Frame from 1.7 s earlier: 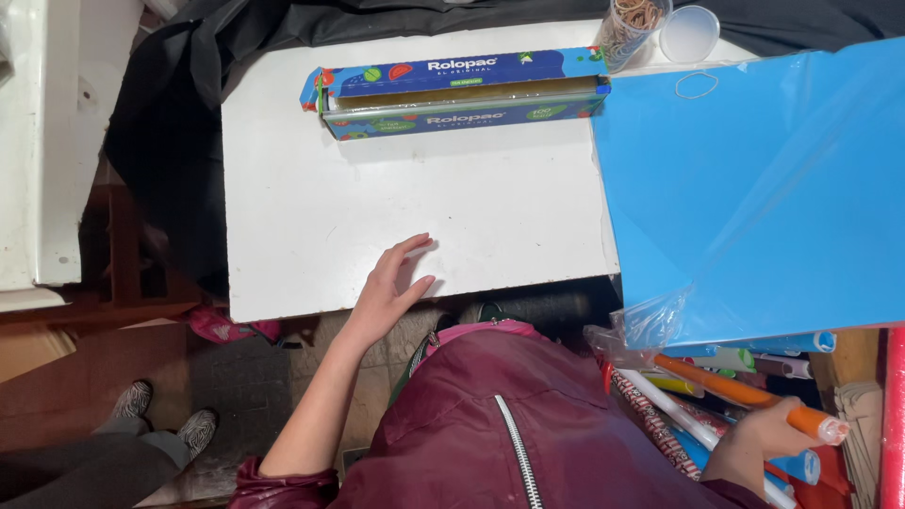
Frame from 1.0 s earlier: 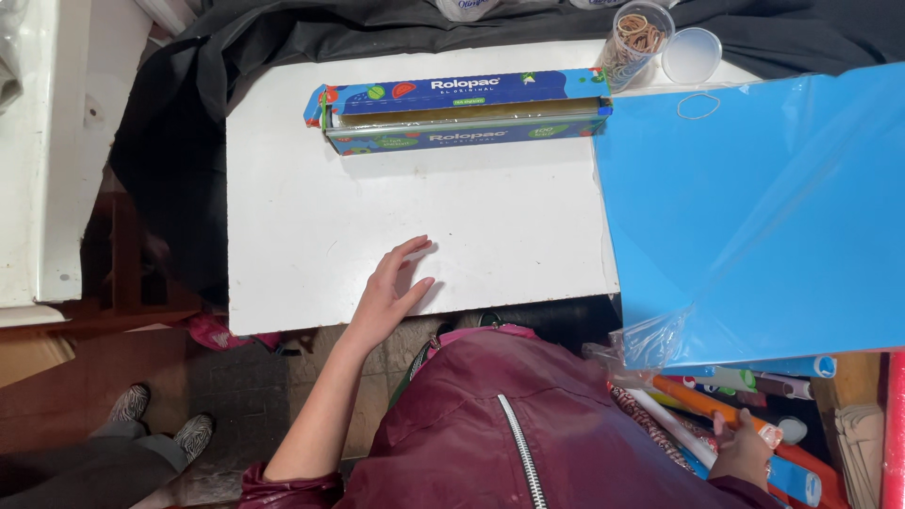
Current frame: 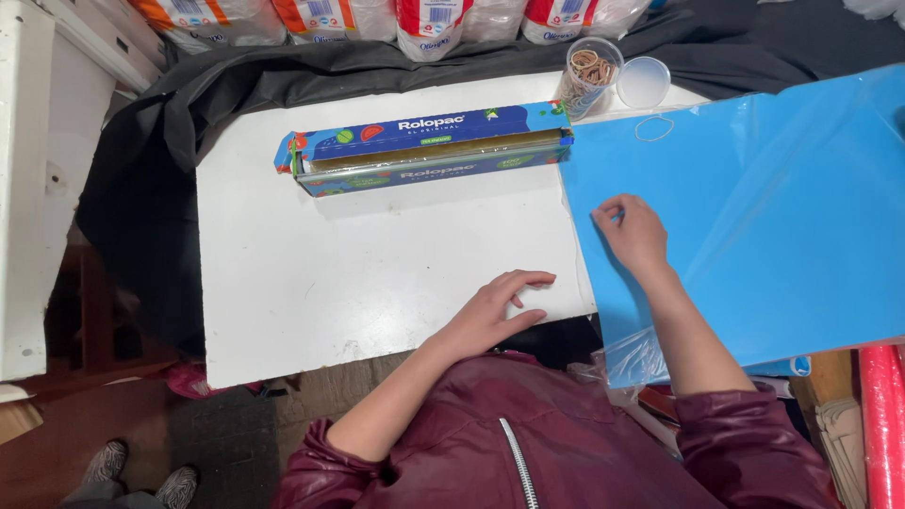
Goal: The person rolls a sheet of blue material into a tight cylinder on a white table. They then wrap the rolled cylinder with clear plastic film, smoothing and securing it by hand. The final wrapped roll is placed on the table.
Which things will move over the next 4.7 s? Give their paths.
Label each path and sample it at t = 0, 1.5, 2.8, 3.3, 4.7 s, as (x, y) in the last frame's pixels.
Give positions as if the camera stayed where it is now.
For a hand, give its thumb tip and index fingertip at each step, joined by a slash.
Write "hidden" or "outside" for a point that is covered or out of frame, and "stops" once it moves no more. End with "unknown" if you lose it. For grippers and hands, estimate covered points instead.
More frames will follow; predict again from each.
thin rubber band: (653, 129) (592, 96) (608, 86) stops
clear plastic sleeve: (749, 233) (749, 233) (749, 233) (764, 233) (772, 232)
left hand: (546, 313)/(555, 277) (421, 184)/(427, 136) (596, 253)/(588, 234) (576, 243)/(588, 220) (629, 229)/(616, 227)
right hand: (594, 214)/(606, 214) (582, 111)/(593, 95) (608, 280)/(612, 272) (605, 270)/(613, 277) (598, 282)/(623, 274)

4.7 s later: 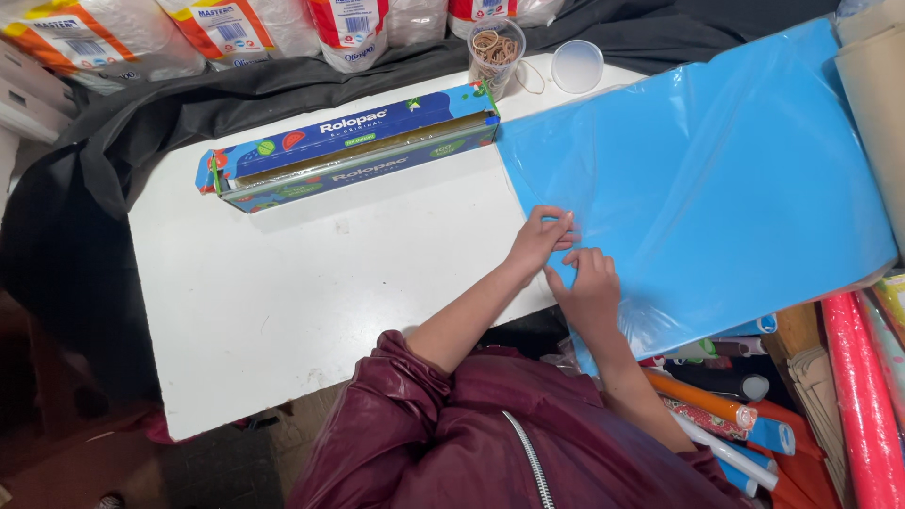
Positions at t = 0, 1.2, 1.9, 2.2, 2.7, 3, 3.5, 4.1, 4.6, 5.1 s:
blue paper sheet: (700, 198) (700, 198) (704, 194) (708, 189) (708, 191) (710, 194) (713, 196) (709, 197) (663, 207) (418, 207)
clear plastic sleeve: (707, 202) (720, 200) (710, 203) (713, 197) (712, 200) (715, 202) (719, 207) (721, 204) (749, 206) (708, 223)
left hand: (571, 217)/(561, 216) (610, 364)/(638, 331) (562, 253)/(580, 202) (574, 208)/(519, 172) (544, 182)/(532, 151) (543, 156)/(544, 135) (534, 158)/(545, 131) (536, 155)/(530, 138) (494, 101)/(492, 79) (174, 80)/(144, 46)
right hand: (550, 272)/(572, 262) (651, 253)/(654, 252) (591, 287)/(594, 273) (584, 285)/(589, 265) (604, 294)/(589, 256) (597, 294)/(577, 259) (557, 251)/(587, 223) (661, 189)/(663, 171) (705, 181)/(705, 162) (617, 207)/(617, 186)

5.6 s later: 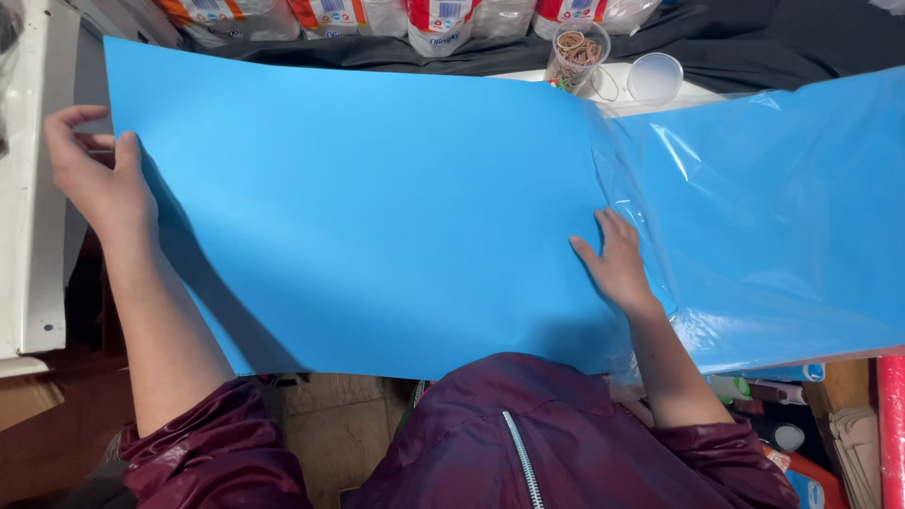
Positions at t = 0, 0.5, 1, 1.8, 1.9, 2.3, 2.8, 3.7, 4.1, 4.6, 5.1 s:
blue paper sheet: (389, 219) (424, 238) (429, 180) (514, 173) (508, 178) (469, 222) (460, 232) (479, 225) (470, 216) stops
left hand: (130, 140)/(107, 113) (215, 239)/(195, 244) (184, 215)/(128, 168) (541, 245)/(543, 212) (518, 250)/(531, 225) (499, 260)/(498, 264) (458, 314)/(459, 317) (457, 312)/(445, 314) (460, 313)/(451, 307) (472, 290)/(458, 294) (465, 271)/(453, 265)
right hand: (575, 238)/(593, 213) (627, 214)/(634, 197) (673, 179)/(722, 109) (605, 204)/(581, 178) (594, 222)/(591, 182) (587, 227)/(591, 239) (551, 298)/(553, 307) (539, 312)/(542, 305) (536, 289)/(543, 294) (532, 275)/(542, 283) (506, 297)/(498, 270)

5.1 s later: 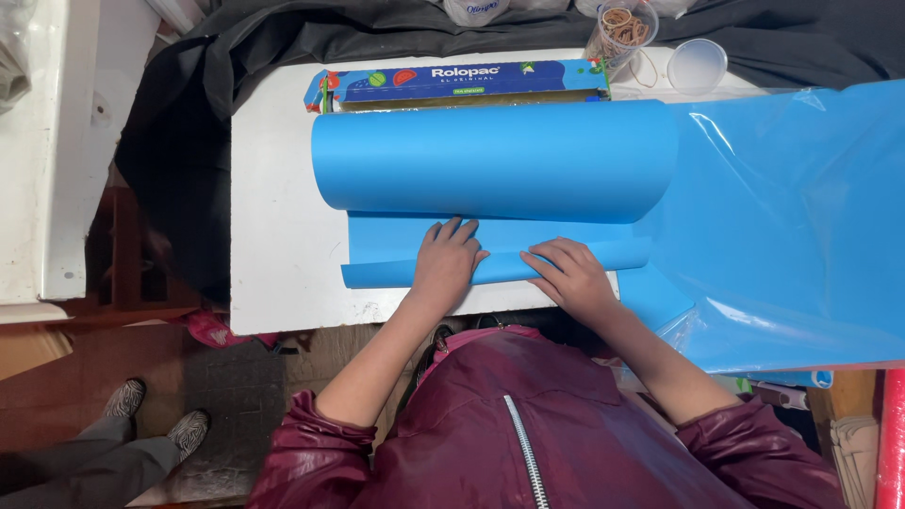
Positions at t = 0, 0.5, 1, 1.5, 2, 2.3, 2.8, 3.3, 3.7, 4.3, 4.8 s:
left hand: (486, 251)/(473, 245) (482, 283)/(478, 269) (458, 271)/(433, 259) (470, 261)/(440, 253) (506, 244)/(476, 246) (507, 263)/(482, 236) (499, 262)/(489, 231) (502, 253)/(492, 227) (501, 245)/(479, 218) (488, 247)/(482, 225) (476, 232)/(478, 235)
right hand: (526, 281)/(521, 253) (544, 277)/(541, 259) (566, 249)/(577, 249) (561, 229)/(574, 247) (535, 261)/(545, 233) (534, 257)/(531, 230) (533, 250)/(539, 225) (534, 245)/(540, 229) (530, 217)/(547, 218) (531, 247)/(535, 213) (531, 256)/(538, 223)

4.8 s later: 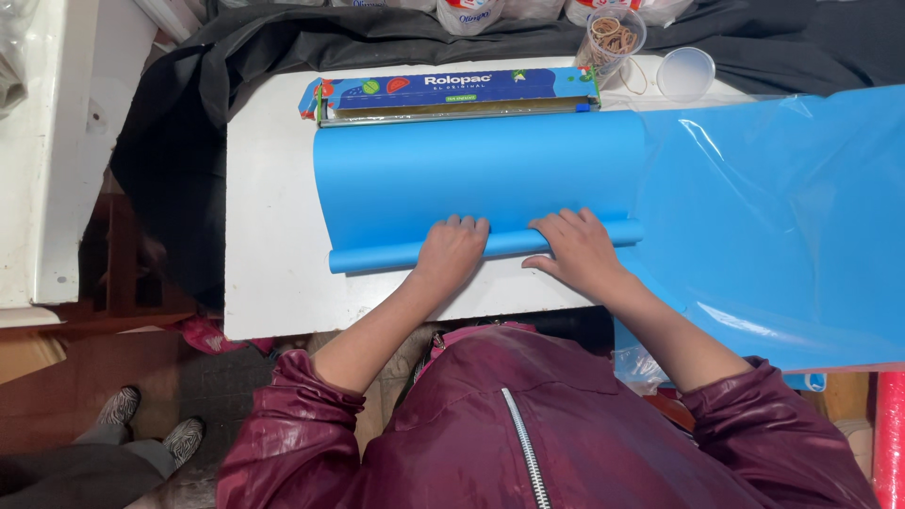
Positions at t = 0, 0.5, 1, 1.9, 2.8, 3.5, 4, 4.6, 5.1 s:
blue paper sheet: (481, 195) (483, 201) (477, 199) (467, 158) (461, 163) (465, 166) (466, 179) (463, 190) (461, 193)
left hand: (471, 236)/(472, 240) (473, 246)/(479, 243) (469, 245)/(473, 237) (479, 268)/(470, 251) (466, 266)/(460, 259) (466, 270)/(460, 247) (474, 266)/(464, 245) (470, 272)/(465, 250) (462, 263)/(462, 246)

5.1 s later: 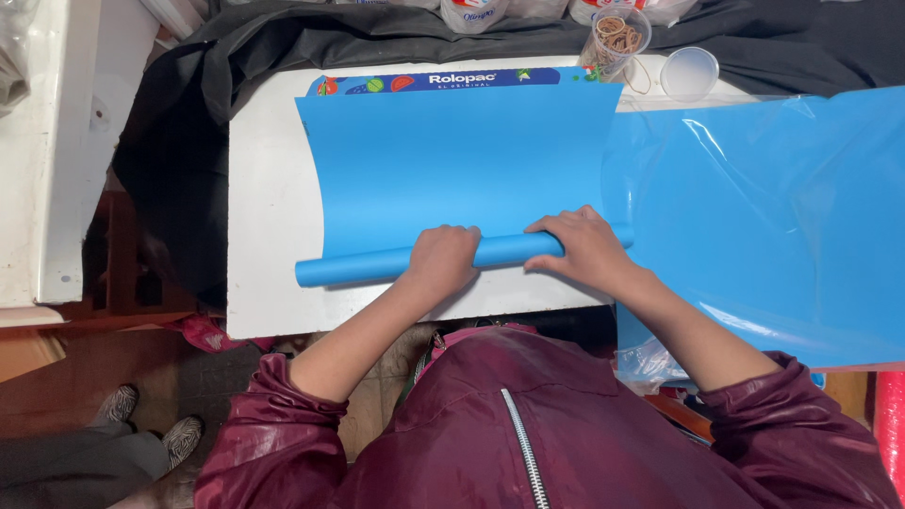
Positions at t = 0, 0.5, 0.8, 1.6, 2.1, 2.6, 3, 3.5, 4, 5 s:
blue paper sheet: (464, 195) (461, 201) (464, 214) (457, 225) (456, 227) (463, 233) (470, 242) (469, 246) (464, 246) (471, 237)
left hand: (465, 265)/(464, 248) (461, 251)/(466, 248) (471, 281)/(467, 256) (459, 251)/(466, 249) (461, 258)/(467, 238) (465, 241)/(470, 239) (471, 262)/(470, 243) (470, 260)/(472, 240) (468, 253)/(470, 240) (478, 251)/(476, 234)
right hand: (524, 268)/(530, 233) (527, 270)/(534, 243) (521, 268)/(525, 233) (527, 273)/(531, 244) (529, 264)/(526, 214) (533, 260)/(532, 209) (535, 252)/(539, 219) stops

